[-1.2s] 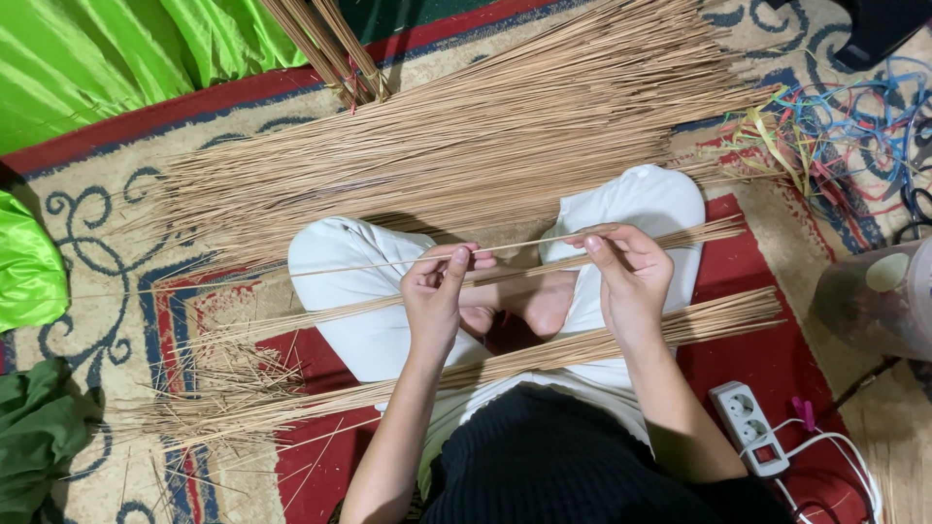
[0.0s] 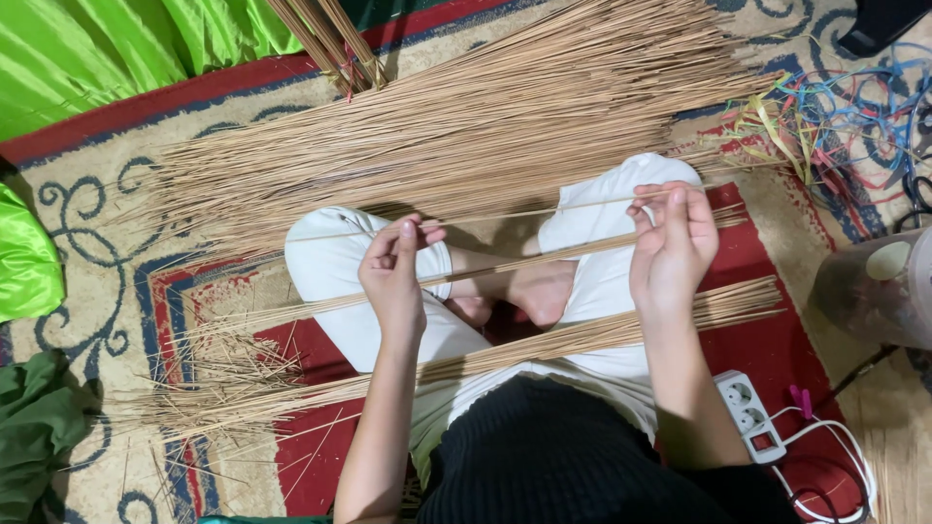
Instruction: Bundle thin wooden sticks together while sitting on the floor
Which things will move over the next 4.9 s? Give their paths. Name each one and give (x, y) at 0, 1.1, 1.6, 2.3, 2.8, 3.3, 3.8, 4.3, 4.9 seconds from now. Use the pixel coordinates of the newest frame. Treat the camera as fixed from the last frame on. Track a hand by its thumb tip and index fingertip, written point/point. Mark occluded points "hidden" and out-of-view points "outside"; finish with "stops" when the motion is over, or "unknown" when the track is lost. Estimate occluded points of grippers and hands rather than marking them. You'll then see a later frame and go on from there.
single thin wooden stick: (510, 214) (508, 226) (500, 258) hidden hidden hidden hidden hidden hidden
left hand: (407, 226)/(420, 223) (420, 243)/(418, 239) (455, 272)/(455, 268) (461, 274)/(459, 274) (452, 273)/(452, 272) (463, 284)/(455, 281) (459, 272)/(454, 271) (466, 282)/(454, 273) (459, 273)/(448, 272)
right hand: (678, 193)/(668, 188) (616, 223)/(611, 219) (613, 246)/(608, 244) (610, 245)/(610, 243) (602, 239)/(603, 233) (600, 256)/(598, 246) (600, 250)/(605, 240) (601, 253)/(599, 249) (591, 256)/(591, 238)

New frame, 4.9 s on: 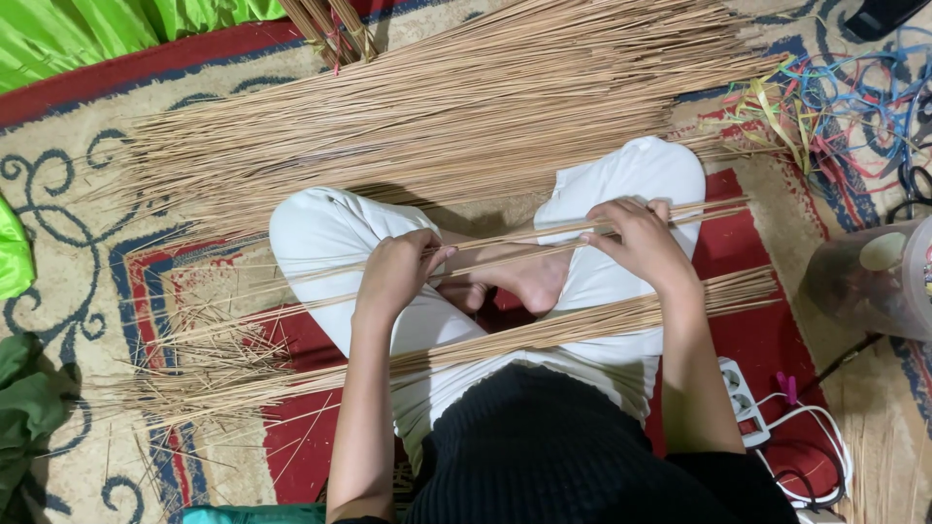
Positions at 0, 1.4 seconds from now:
left hand: (452, 255)/(440, 253) (453, 278)/(453, 267)
right hand: (588, 239)/(588, 221) (597, 239)/(597, 240)

